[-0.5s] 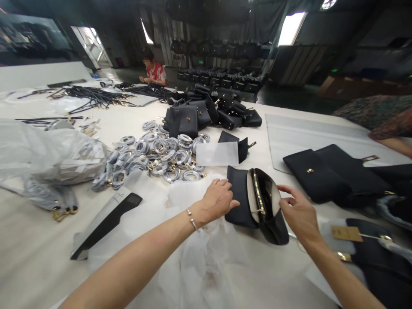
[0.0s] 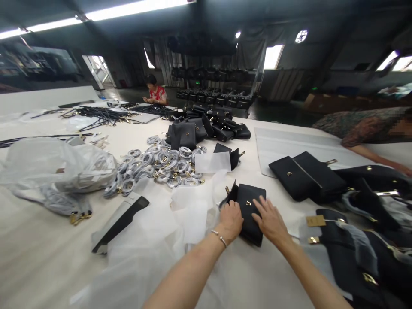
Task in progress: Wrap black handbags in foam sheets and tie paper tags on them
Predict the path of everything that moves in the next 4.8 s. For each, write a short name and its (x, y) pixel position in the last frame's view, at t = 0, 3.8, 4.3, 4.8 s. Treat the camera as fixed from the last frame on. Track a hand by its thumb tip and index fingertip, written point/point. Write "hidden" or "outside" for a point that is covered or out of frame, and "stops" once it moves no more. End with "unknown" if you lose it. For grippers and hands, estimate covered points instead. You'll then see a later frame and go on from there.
black flap handbag: (248, 211) outside outside outside
coiled strap in plastic wrap: hidden (178, 185) (188, 302) outside
left hand: (242, 219)/(236, 208) (163, 176)/(168, 184) (180, 285)/(198, 298) outside
right hand: (253, 211)/(252, 201) outside outside outside

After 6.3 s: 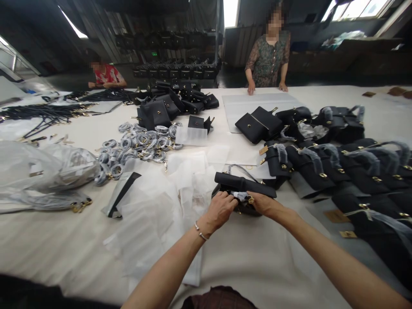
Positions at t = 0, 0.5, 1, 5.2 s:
left hand: (232, 204)/(235, 205) (235, 202)/(235, 195) (237, 194)/(237, 192) (218, 182)/(216, 175)
right hand: (243, 201)/(246, 203) (242, 203)/(244, 203) (246, 193)/(246, 199) (263, 193)/(261, 192)

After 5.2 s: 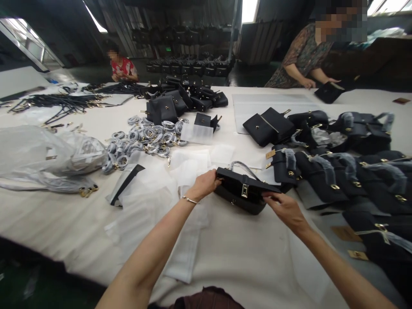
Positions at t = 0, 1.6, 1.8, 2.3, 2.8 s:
coiled strap in plastic wrap: hidden (178, 143) (179, 143) (179, 129) (176, 135)
left hand: (220, 183)/(218, 176) (162, 148)/(156, 134) (170, 148)/(163, 136) stops

